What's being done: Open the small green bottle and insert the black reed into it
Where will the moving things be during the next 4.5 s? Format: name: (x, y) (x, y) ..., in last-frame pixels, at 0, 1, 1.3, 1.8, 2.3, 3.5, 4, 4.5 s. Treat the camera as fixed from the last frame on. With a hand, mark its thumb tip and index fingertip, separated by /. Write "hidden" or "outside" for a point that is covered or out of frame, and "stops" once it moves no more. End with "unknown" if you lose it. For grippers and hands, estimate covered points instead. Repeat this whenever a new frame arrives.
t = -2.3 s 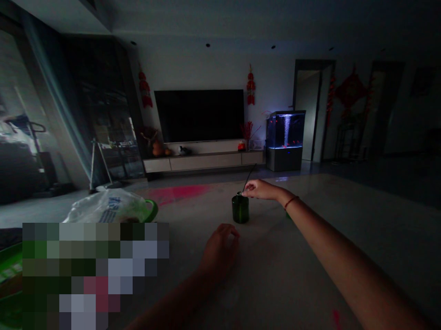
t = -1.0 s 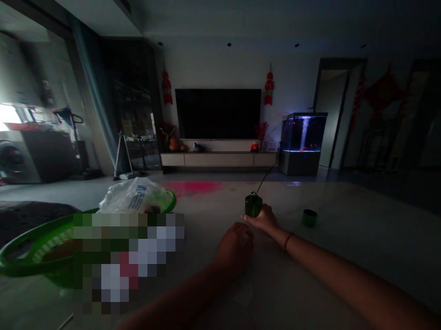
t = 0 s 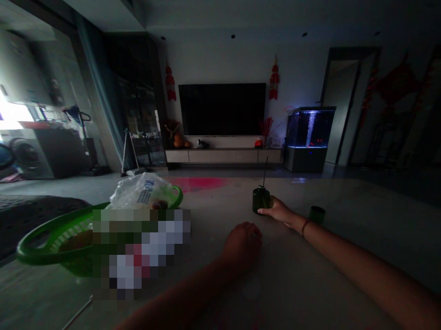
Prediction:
black reed: (265, 174) (260, 168) (259, 170) (255, 171) stops
right hand: (259, 210)/(261, 202) (250, 203)/(260, 193) (253, 204)/(257, 196) (254, 206)/(258, 196) (253, 206)/(261, 194) (254, 206)/(260, 193) (254, 205)/(262, 190) (254, 205)/(258, 197)

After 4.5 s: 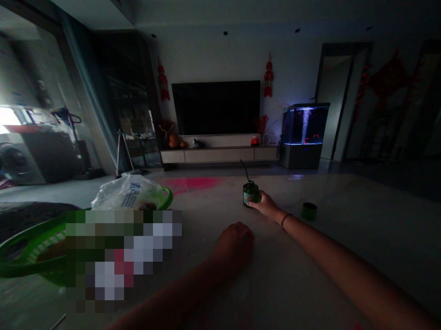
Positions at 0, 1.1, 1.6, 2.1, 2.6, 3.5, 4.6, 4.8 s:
left hand: (250, 239)/(254, 242) (251, 239)/(255, 241) (250, 239)/(254, 242) (250, 240)/(253, 242) (250, 240)/(253, 243) (232, 230)/(235, 202) (228, 227)/(231, 229) (228, 228)/(231, 230)
right hand: (247, 204)/(251, 196) (248, 208)/(252, 195) (248, 207)/(253, 194) (249, 207)/(252, 196) (247, 210)/(250, 195) (274, 218)/(263, 195) (256, 183)/(251, 182) (254, 184)/(251, 184)

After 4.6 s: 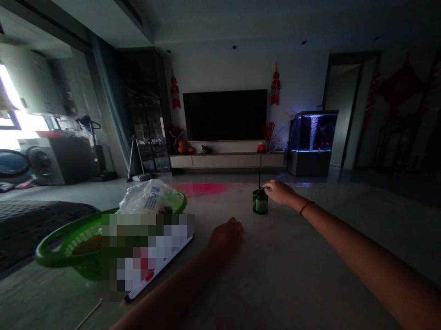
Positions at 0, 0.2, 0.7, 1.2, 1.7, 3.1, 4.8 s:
black reed: (260, 180) (260, 180) (256, 180) (257, 179) (257, 173) (256, 181) (297, 234)
right hand: (266, 189)/(262, 188) (265, 190)/(261, 190) (260, 189)/(258, 190) (261, 189)/(257, 190) (261, 189)/(256, 187) (254, 177)/(254, 178) unknown

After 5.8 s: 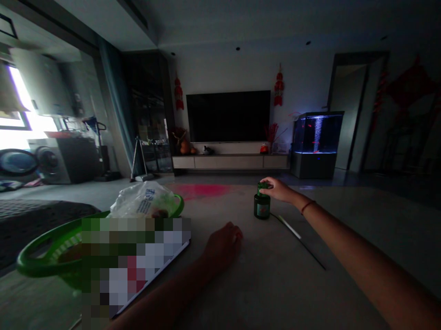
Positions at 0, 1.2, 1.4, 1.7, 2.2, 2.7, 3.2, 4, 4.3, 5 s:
small green bottle: (262, 206) (262, 206) (262, 206) (262, 206) (265, 214) (268, 224) stops
black reed: (302, 242) (302, 242) (302, 242) (302, 242) (302, 242) (302, 242) (291, 237) (287, 242) stops
green bottle cap: (263, 189) (263, 190) (263, 190) (263, 190) (266, 196) (269, 203) stops
left hand: (238, 238)/(241, 240) (238, 238)/(241, 239) (238, 237)/(241, 238) (238, 237)/(242, 238) (238, 238)/(242, 238) (238, 237)/(242, 239) (238, 237)/(241, 239) (238, 236)/(238, 239) (253, 248)/(248, 255) (242, 252)/(240, 261)
right hand: (260, 192)/(259, 184) (274, 179)/(271, 182) (279, 177)/(276, 185) (274, 183)/(273, 187) unknown

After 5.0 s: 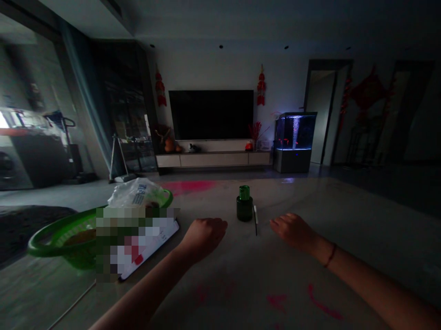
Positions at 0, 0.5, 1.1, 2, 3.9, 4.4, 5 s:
left hand: (221, 229)/(219, 236) (227, 236)/(224, 243) (226, 236)/(224, 245) (232, 235)/(223, 247) (235, 238)/(235, 249) (231, 237)/(233, 247) (231, 236)/(232, 240)
right hand: (276, 224)/(275, 229) (276, 226)/(276, 232) (274, 225)/(275, 232) (271, 227)/(281, 228) (235, 198)/(242, 197) stops

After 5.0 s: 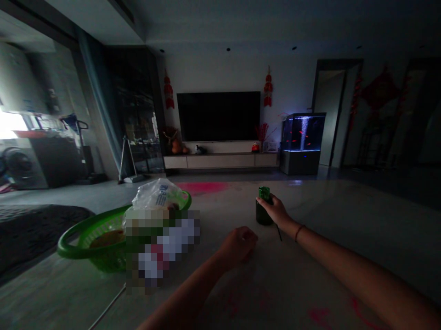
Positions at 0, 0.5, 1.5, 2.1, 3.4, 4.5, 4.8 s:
small green bottle: (264, 212) (264, 210) (271, 232) (269, 238) (262, 232) (270, 240) (272, 242)
green bottle cap: (264, 193) (265, 191) (272, 204) (276, 211) (272, 212) (283, 222) (286, 225)
left hand: (256, 239)/(256, 243) (258, 240)/(258, 246) (265, 245)/(257, 232) (279, 249)/(266, 232) (273, 241)/(259, 219) (278, 254)/(267, 228) (279, 256)/(270, 232)
right hand: (258, 199)/(260, 199) (259, 195)/(260, 195) (264, 212)/(263, 212) (268, 216)/(266, 221) (290, 190)/(282, 193) (287, 230)/(281, 208) (282, 230)/(278, 212)

